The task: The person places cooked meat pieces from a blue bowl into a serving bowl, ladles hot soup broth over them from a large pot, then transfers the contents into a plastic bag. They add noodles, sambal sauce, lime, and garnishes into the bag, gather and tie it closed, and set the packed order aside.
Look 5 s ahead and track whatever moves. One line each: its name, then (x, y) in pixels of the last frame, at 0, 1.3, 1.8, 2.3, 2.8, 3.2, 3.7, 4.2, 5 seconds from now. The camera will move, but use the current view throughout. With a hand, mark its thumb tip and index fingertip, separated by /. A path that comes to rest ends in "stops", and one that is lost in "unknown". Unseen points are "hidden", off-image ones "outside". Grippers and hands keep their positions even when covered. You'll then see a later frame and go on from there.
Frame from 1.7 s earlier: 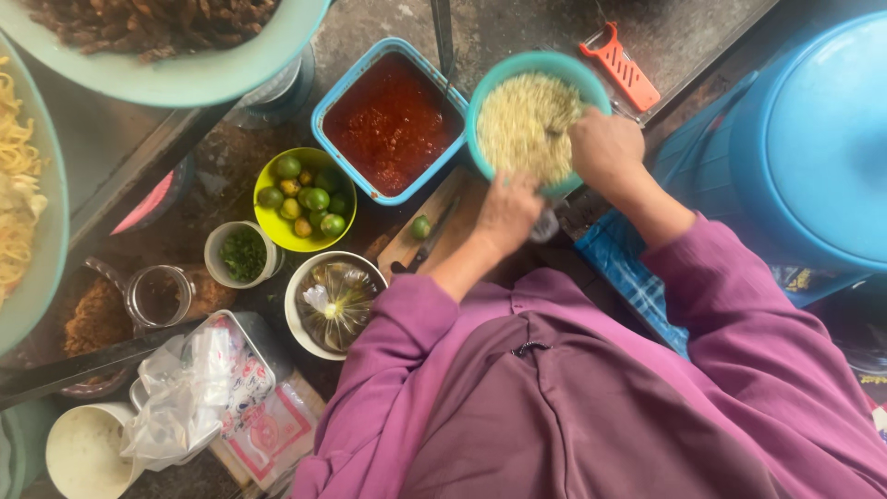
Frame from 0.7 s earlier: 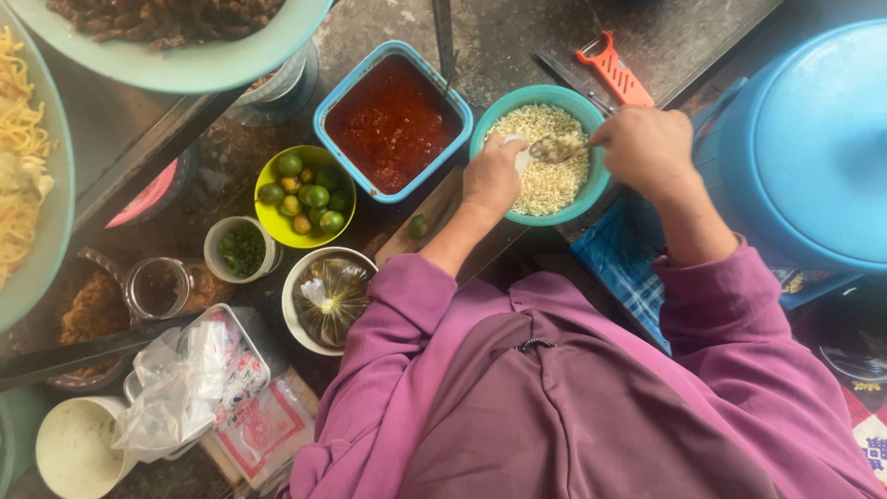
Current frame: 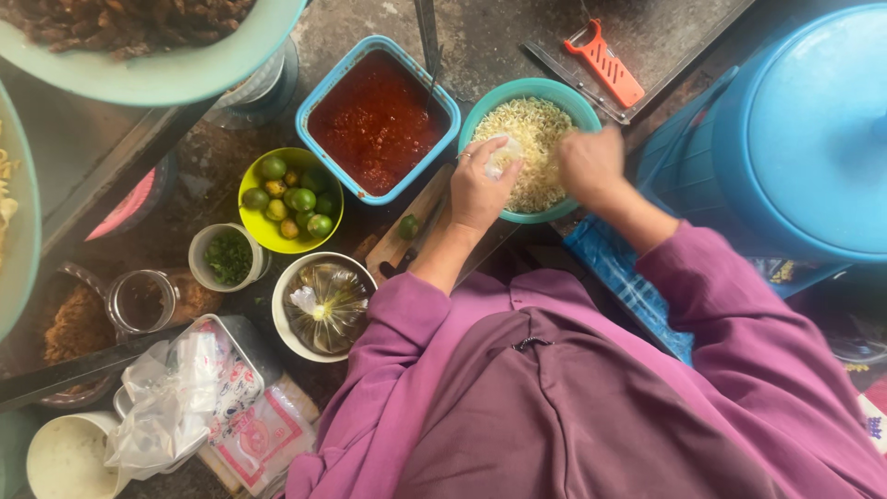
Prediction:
metal spoon: (559, 162) (563, 160) (543, 132) (562, 166) (540, 147) (548, 169) (559, 148) (603, 130) (561, 151)
left hand: (512, 164)/(502, 141) (490, 155)/(501, 146) (506, 169)/(509, 130) (484, 165)/(499, 158) (505, 166)/(511, 128) (504, 174)/(490, 137) (511, 141)/(518, 140) (511, 145)/(505, 120) (492, 141)/(502, 119)
right hand: (568, 155)/(568, 161) (584, 158)/(567, 159) (576, 135)/(578, 142) (571, 179)/(567, 170) (566, 155)/(571, 163) (556, 175)/(556, 174) (596, 149)/(583, 153) (640, 133)/(624, 125) (578, 150)/(581, 154)

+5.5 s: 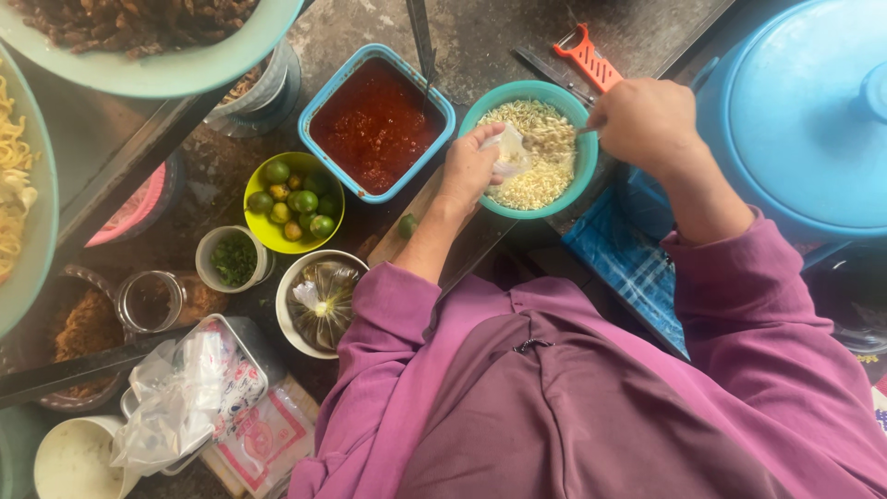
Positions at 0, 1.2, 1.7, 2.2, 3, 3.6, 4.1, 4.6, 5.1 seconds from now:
teal bowl of bean sprouts: (529, 150) (529, 150) (529, 156) (498, 20) (485, 44) stops
metal spoon: (578, 132) (554, 150) (556, 157) (556, 157) hidden hidden hidden hidden hidden
small clear plastic bag: (507, 150) (511, 152) (472, 140) (485, 214) (489, 216) (517, 230) (538, 283) (514, 281) (511, 261)
left hand: (495, 150)/(504, 127) (500, 135)/(509, 118) (445, 125)/(446, 98) (470, 209)/(472, 181) (513, 219)/(498, 185) (532, 254)/(521, 253) (533, 286)/(522, 290) (487, 294)/(483, 286) (502, 257)/(507, 252)
right hand: (613, 134)/(594, 130) (565, 131)/(560, 115) (560, 207)/(547, 210) (525, 53)/(529, 48) (520, 210)/(509, 190) (562, 196)/(546, 182) (590, 265)/(592, 274) (600, 283)/(584, 279) (545, 249)/(551, 248)

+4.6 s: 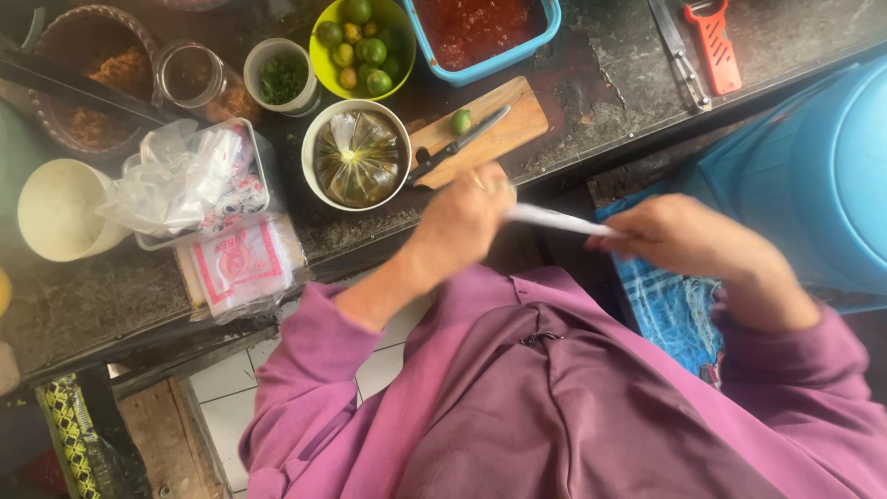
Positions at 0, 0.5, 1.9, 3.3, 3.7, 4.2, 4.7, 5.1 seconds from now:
small clear plastic bag: (534, 215) (535, 207) (535, 160) (531, 195) (547, 207) (522, 239) (509, 209) (512, 180)
left hand: (505, 213)/(504, 204) (529, 198)/(535, 196) (544, 181)/(549, 177) (530, 185)/(544, 189) (549, 218)/(545, 228) (513, 254)/(513, 262) (489, 233)/(483, 234) (489, 177)/(487, 153)
right hand: (613, 253)/(599, 246) (573, 209)/(578, 213) (561, 181)/(567, 134) (545, 168)/(544, 123) (548, 136)/(557, 77) (557, 140)/(567, 87) (564, 177)/(565, 133) (525, 175)/(521, 148)

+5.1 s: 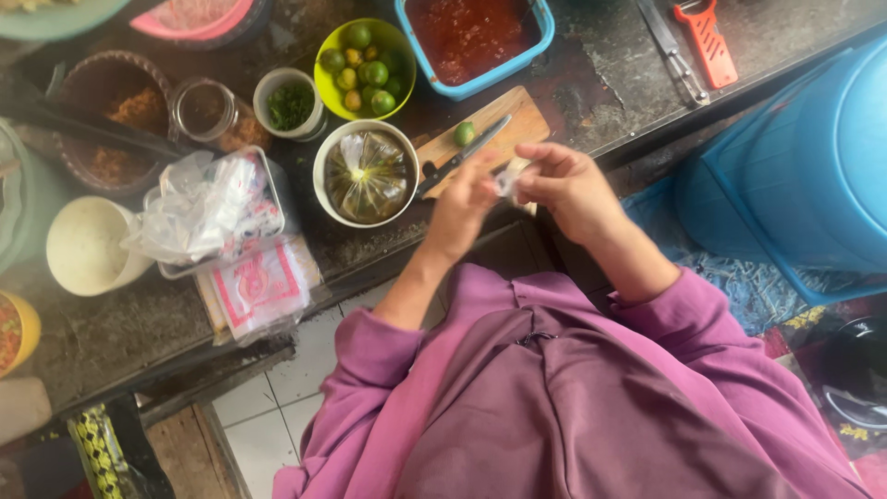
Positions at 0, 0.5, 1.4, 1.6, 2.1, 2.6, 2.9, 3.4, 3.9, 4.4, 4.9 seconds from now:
small clear plastic bag: (514, 184) (514, 185) (490, 185) (509, 180) (502, 146) (493, 139) (488, 131) (495, 119) (486, 114) (478, 110) (482, 98)
dark-handled sambal spoon: hidden hidden hidden hidden (519, 42) (523, 71) (538, 56) (566, 35) (508, 93) (524, 59) (494, 94)
left hand: (492, 182)/(488, 159) (491, 169)/(499, 162) (473, 156)/(491, 162) (505, 177)/(510, 172) (487, 133)/(497, 131) (481, 119)/(490, 124) (468, 105)/(488, 111) (473, 93)/(491, 87) (450, 91)/(481, 87) (455, 99)/(468, 85) (448, 81)/(478, 74)
right hand: (527, 179)/(521, 152) (536, 156)/(530, 131) (503, 191)/(497, 162) (526, 158)/(519, 143) (516, 29)/(505, 11) (548, 48)/(544, 26) (582, 31)/(582, 11) outside (549, 104)/(529, 96) (566, 30)/(564, 14) (528, 112)/(507, 103)

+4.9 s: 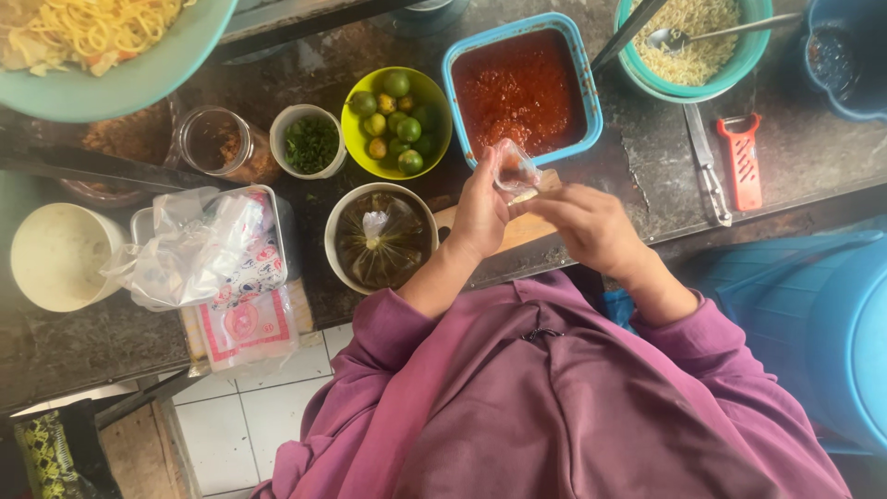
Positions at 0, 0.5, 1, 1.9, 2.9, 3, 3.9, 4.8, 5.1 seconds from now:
small clear plastic bag: (516, 173) (506, 182) (512, 176) (503, 177) (503, 178) (502, 184) (530, 209) (518, 246) (563, 251)
dark-handled sambal spoon: (534, 186) (556, 135) (541, 180) (541, 166) (569, 148) (584, 132) (600, 136) stops
left hand: (485, 151)/(515, 144) (476, 158)/(498, 148) (477, 146)/(509, 144) (453, 128)/(504, 140) (465, 148)/(502, 149) (466, 152)/(499, 153) (514, 207)/(531, 197) (537, 271)/(566, 225) (577, 257)/(578, 270)
right hand: (565, 213)/(546, 203) (604, 124)/(608, 104) (579, 196)/(569, 191) (592, 180)/(580, 174) (608, 173)/(599, 169) (618, 151)/(603, 142) (557, 207)/(566, 177) (553, 241)/(553, 230) (620, 231)/(620, 196)

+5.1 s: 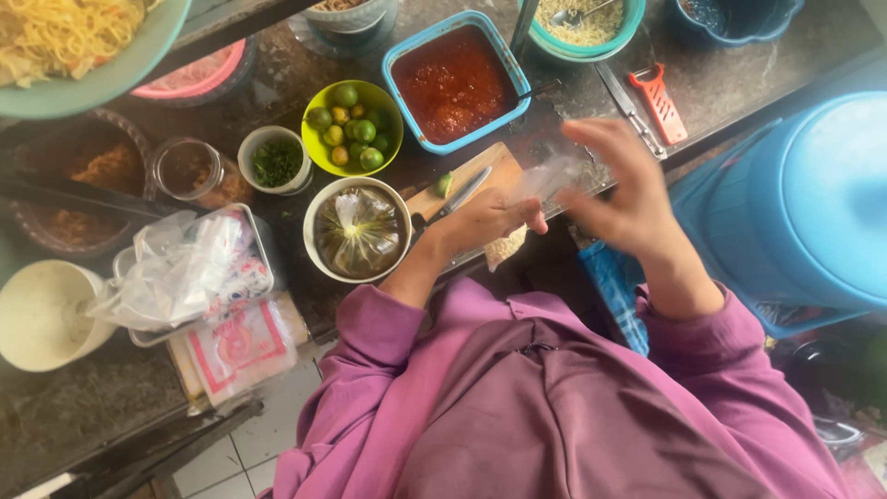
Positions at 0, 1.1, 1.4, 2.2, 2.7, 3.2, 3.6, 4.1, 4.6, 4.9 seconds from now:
small clear plastic bag: (527, 208) (516, 198) (651, 276) (539, 183) (553, 192) (541, 229) (529, 266) (535, 236) (540, 145) (531, 165)
left hand: (539, 207)/(545, 224) (527, 213)/(522, 204) (597, 267)/(604, 260) (501, 194)/(514, 185) (534, 203)/(535, 189) (520, 211)/(531, 215) (514, 232)/(525, 232) (532, 248)/(524, 233) (435, 273)/(407, 255) (318, 349)/(293, 343)
right hand: (564, 161)/(555, 129) (564, 214)/(556, 222) (528, 258)/(518, 262) (523, 211)/(520, 188) (550, 197)/(560, 161) (529, 220)/(535, 174) (534, 237)/(516, 227) (548, 220)/(541, 204) (558, 125)/(548, 126) (471, 239)/(462, 237)

